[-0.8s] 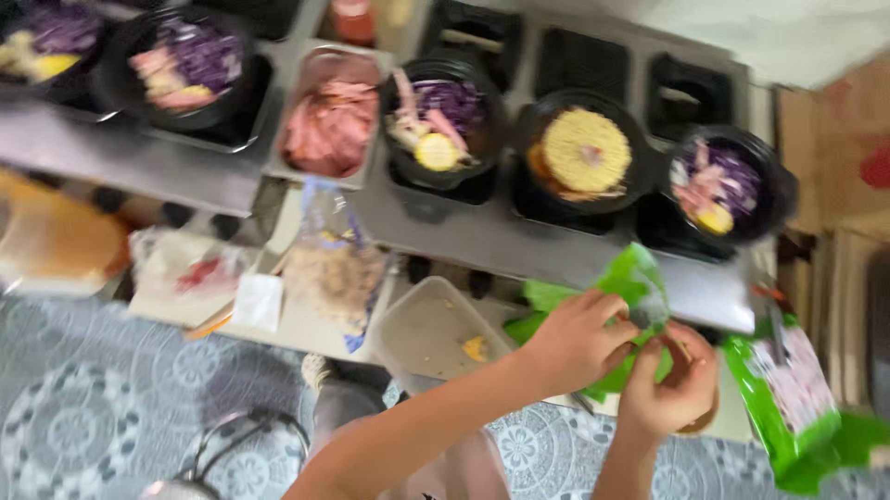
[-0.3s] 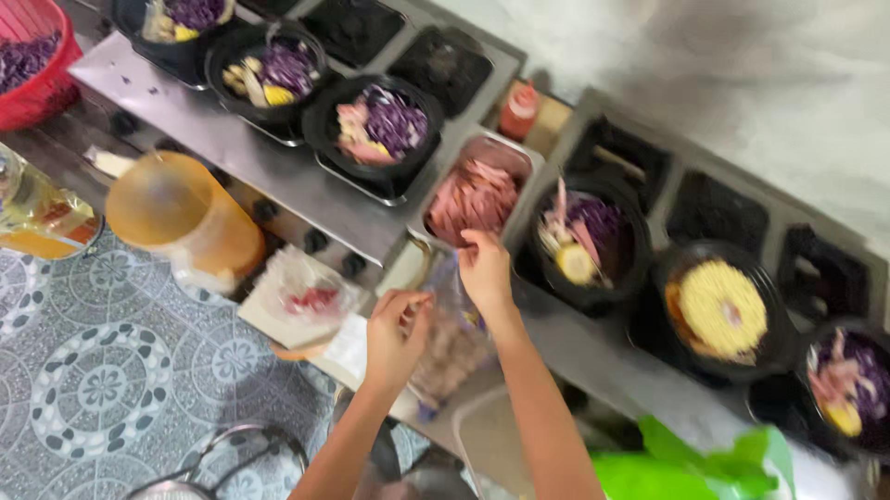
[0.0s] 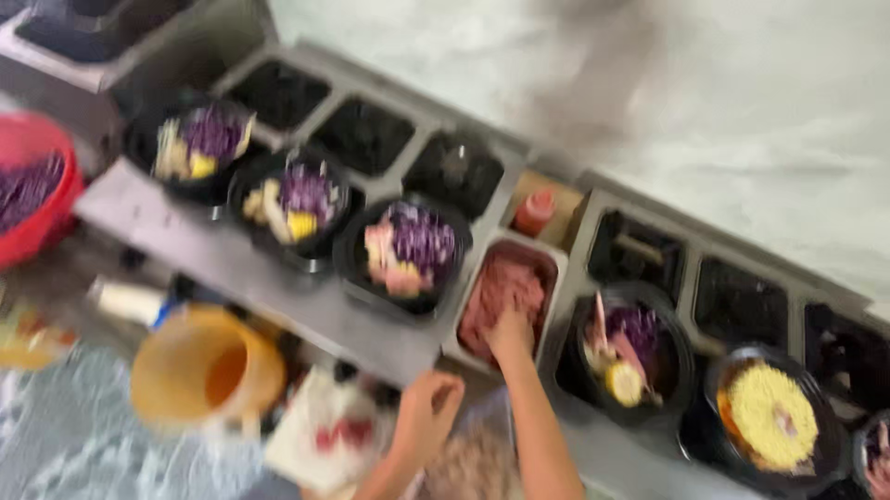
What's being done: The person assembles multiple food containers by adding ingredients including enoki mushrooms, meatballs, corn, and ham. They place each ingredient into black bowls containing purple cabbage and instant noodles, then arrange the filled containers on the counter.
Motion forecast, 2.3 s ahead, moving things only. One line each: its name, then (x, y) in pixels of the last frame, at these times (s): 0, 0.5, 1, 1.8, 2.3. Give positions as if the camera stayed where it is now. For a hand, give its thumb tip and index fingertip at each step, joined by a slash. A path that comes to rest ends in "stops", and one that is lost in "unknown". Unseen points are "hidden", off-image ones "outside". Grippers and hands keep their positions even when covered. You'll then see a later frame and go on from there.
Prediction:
bunch of pink ham slices: hidden hidden (518, 356) (435, 422) (348, 353)
left hand: (458, 390)/(457, 387) (461, 391)/(459, 389) (461, 370)/(459, 347) (433, 439)/(448, 428) (330, 388)/(347, 369)
right hand: (477, 321)/(509, 273) (516, 333)/(525, 322) (527, 364)/(523, 351) (443, 419)/(447, 403) (359, 350)/(367, 336)

